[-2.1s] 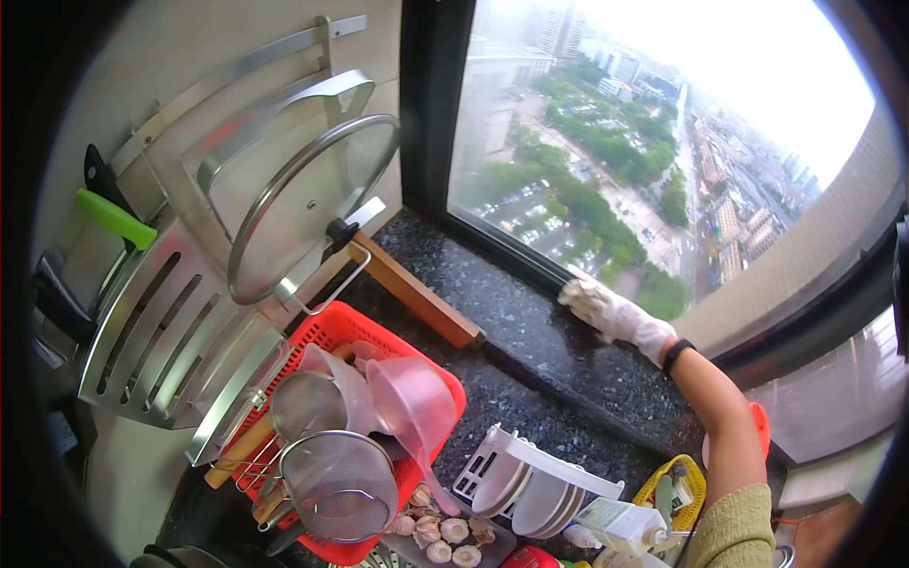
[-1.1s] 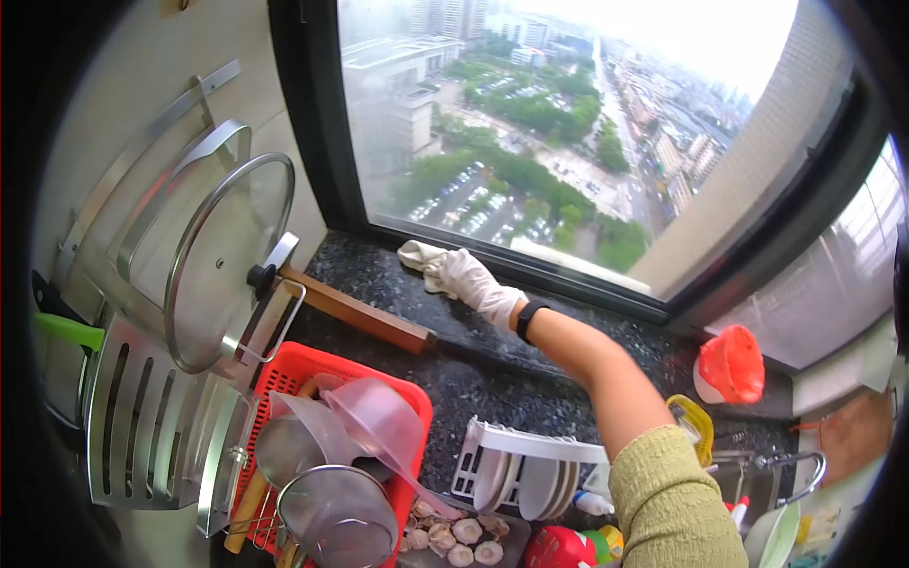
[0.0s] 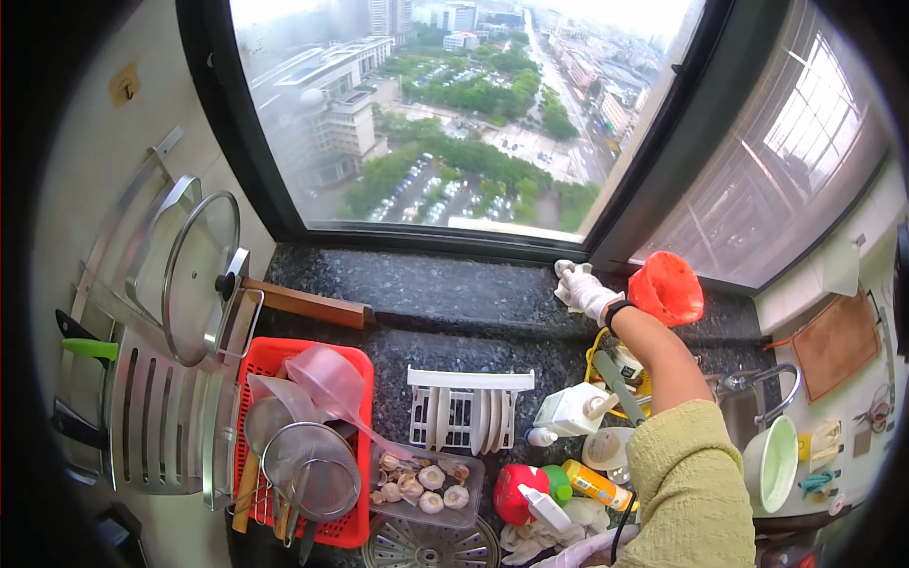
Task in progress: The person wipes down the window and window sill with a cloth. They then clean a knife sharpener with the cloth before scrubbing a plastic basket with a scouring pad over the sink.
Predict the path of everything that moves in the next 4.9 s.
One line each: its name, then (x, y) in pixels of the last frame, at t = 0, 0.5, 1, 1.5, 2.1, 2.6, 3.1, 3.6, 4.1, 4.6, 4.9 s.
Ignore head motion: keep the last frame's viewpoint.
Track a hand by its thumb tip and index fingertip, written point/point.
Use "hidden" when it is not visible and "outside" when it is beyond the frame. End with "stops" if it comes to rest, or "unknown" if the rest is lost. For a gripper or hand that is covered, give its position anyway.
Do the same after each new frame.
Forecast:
small white wiping cloth: (567, 284) (556, 312) (520, 315) (572, 302) (559, 303) (682, 302) (746, 438) (759, 470) (725, 497) (679, 497) (669, 500)
left hand: outside/(624, 529) outside/(672, 533) (693, 562)/(704, 529) outside/(704, 539) outside/(701, 560) unknown
right hand: (564, 269)/(563, 274) (547, 310)/(555, 321) (519, 321)/(523, 328) (572, 297)/(569, 305) (564, 283)/(564, 295) (726, 308)/(702, 294) (783, 429)/(771, 425) (774, 473)/(775, 469) (755, 488)/(744, 486) (705, 484)/(699, 480) (699, 490)/(692, 485)

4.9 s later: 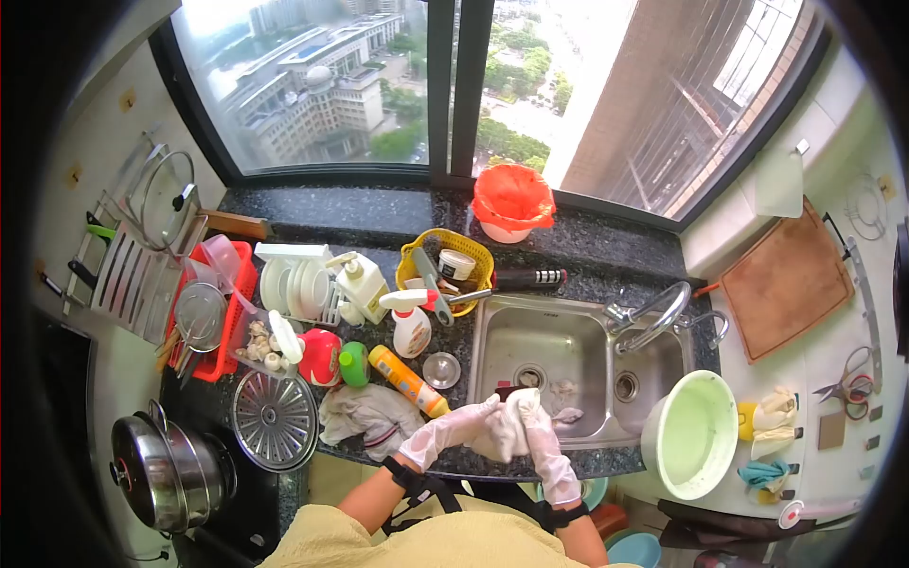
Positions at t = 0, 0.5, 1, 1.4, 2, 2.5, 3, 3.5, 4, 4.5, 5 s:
small white wiping cloth: (504, 429) (439, 450) (430, 441) (430, 443) stops
red and black knife sharpener: (530, 280) (524, 280) (523, 282) (568, 260) (530, 341) (504, 371) (362, 413) (352, 414) (345, 412) (413, 426) (721, 196)
left hand: (497, 405)/(508, 412) (439, 453)/(439, 445) (420, 442)/(418, 440) (422, 443)/(418, 437) (433, 453)/(433, 447) (371, 423)/(340, 419) (356, 432)/(347, 422) (361, 437)/(355, 434) (361, 437)/(352, 434) (356, 434)/(345, 425) (356, 437)/(347, 427)
right hand: (523, 418)/(522, 412) (531, 286)/(531, 267) (534, 265)/(526, 260) (602, 279)/(587, 254) (547, 361)/(539, 330) (519, 394)/(507, 372) (378, 432)/(372, 405) (352, 427)/(352, 403) (339, 423)/(339, 400) (426, 444)/(426, 417) (727, 213)/(732, 180)

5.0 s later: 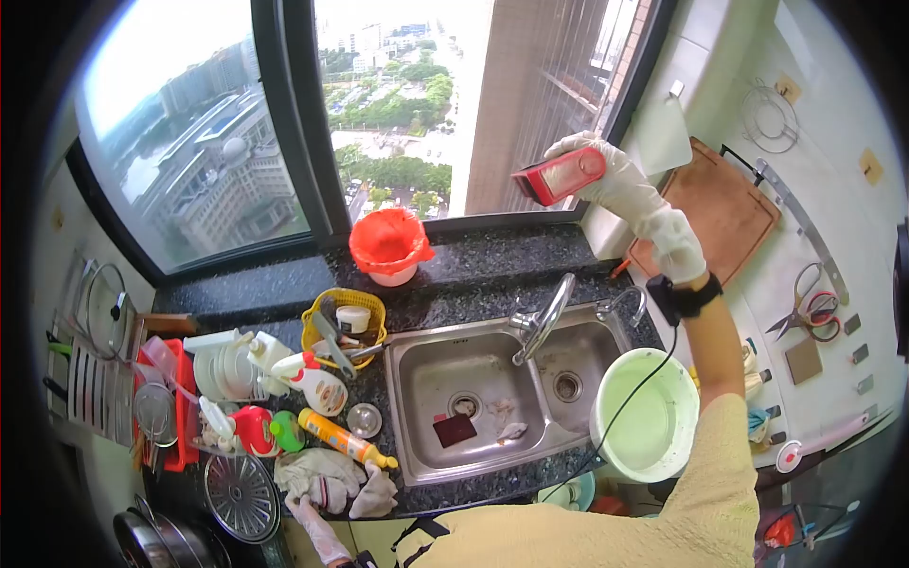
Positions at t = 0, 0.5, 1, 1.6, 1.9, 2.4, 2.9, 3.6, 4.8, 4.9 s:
red and black knife sharpener: (561, 175) (586, 242) (589, 239) (585, 238) (578, 223) (554, 226) (415, 432) (327, 494) stops
left hand: (307, 496)/(297, 489) (310, 483)/(313, 476) (313, 489)/(314, 481) (305, 499)/(301, 490) (308, 499)/(302, 491) (305, 497)/(301, 495) (303, 494)/(300, 490) stops
right hand: (561, 191)/(554, 155) (580, 244)/(577, 243) (591, 242)/(583, 242) (595, 240)/(586, 238) (596, 232)/(586, 225) (573, 245)/(572, 216) (440, 442)/(415, 426) (355, 500)/(329, 497) (343, 498)/(327, 487) (345, 499)/(331, 491)

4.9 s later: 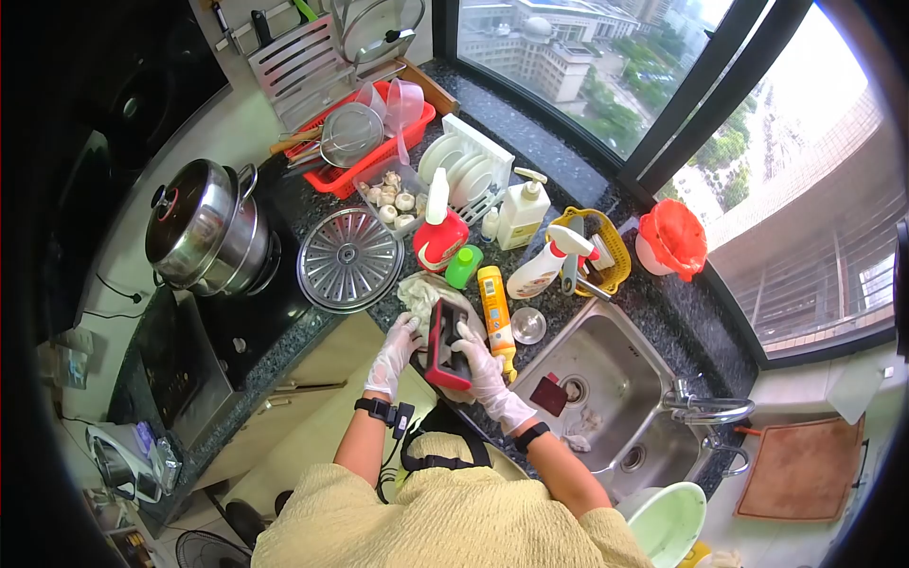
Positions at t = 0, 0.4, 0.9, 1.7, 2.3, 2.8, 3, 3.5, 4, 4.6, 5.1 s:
red and black knife sharpener: (449, 345) (437, 349) (470, 355) (785, 372) (805, 389) (795, 395) (787, 391) (772, 387) (735, 412) (684, 405) (645, 387)
right hand: (456, 366)/(456, 349) (444, 382)/(440, 353) (478, 383)/(473, 363) (775, 396)/(791, 374) (802, 414)/(808, 389) (799, 418)/(794, 403) (792, 420)/(783, 403) (773, 412)/(768, 401) (722, 430)/(744, 421) (697, 418)/(689, 409) (661, 407)/(649, 404)

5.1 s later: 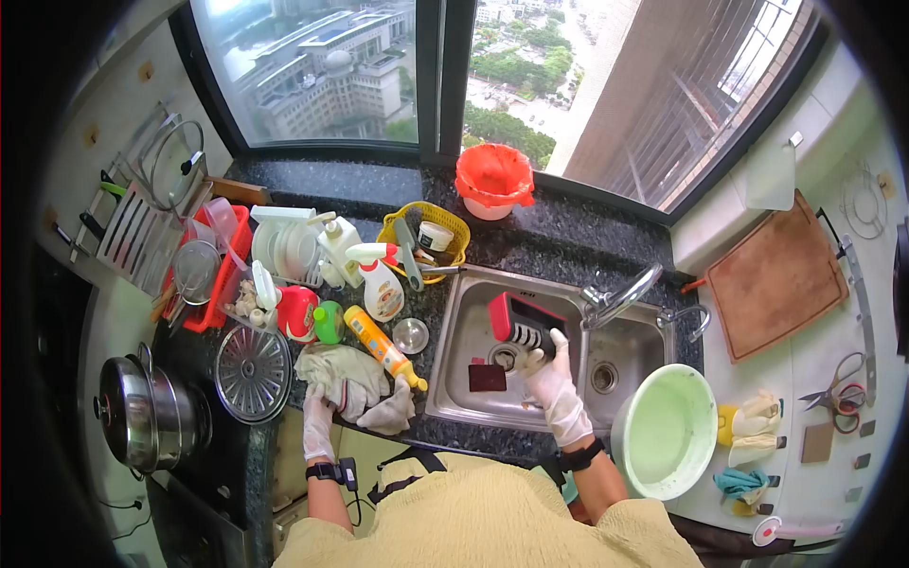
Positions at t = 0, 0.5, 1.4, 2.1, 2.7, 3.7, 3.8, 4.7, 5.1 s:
red and black knife sharpener: (527, 324) (521, 332) (502, 350) (511, 353) (540, 345) (488, 385) (487, 385) stops
left hand: (320, 384)/(318, 376) (321, 384)/(318, 376) (321, 385)/(319, 377) (320, 383)/(317, 377) (332, 390)/(315, 380) (481, 364)/(478, 351) (477, 360)/(475, 352) (473, 350)/(476, 344) (470, 346)/(472, 344)
right hand: (556, 330)/(542, 335) (529, 335)/(528, 333) (513, 369)/(506, 358) (508, 370)/(522, 354) (532, 365)/(546, 348) (490, 367)/(491, 353) (489, 364)/(491, 352) (487, 367)/(487, 353) (483, 367)/(483, 349)

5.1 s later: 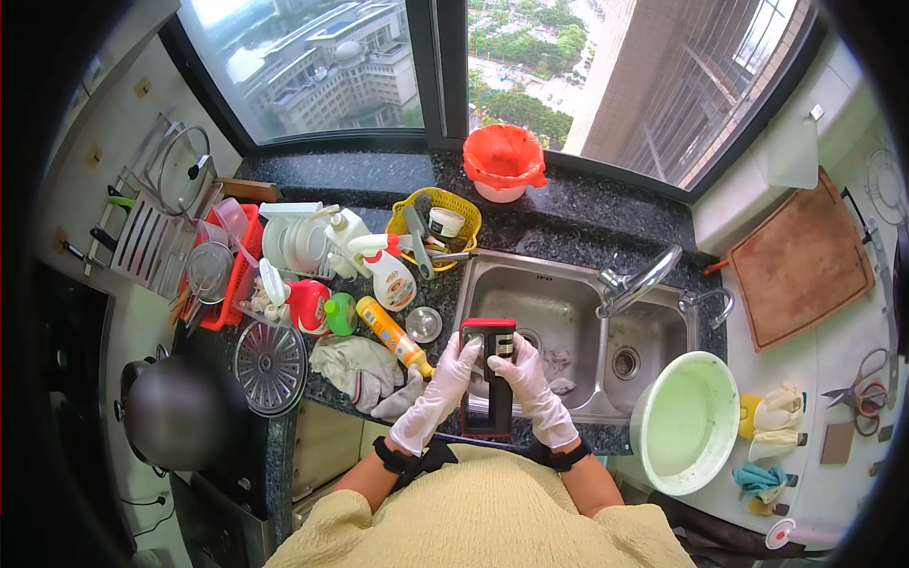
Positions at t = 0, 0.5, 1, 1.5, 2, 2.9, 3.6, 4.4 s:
red and black knife sharpener: (487, 376) (483, 376) (483, 379) (482, 388) (487, 382) (522, 368) (533, 357) (530, 349)
left hand: (476, 337)/(479, 334) (474, 338)/(477, 339) (476, 343)/(480, 343) (481, 350)/(487, 353) (490, 344)/(487, 352) (510, 332)/(514, 348) (467, 310)/(468, 318) (445, 350)/(458, 349)
right hand: (489, 360)/(491, 340) (489, 362)/(490, 341) (486, 364)/(485, 345) (492, 374)/(487, 363) (502, 359)/(491, 351) (530, 332)/(512, 345) (539, 363)/(548, 358) (541, 356)/(542, 362)

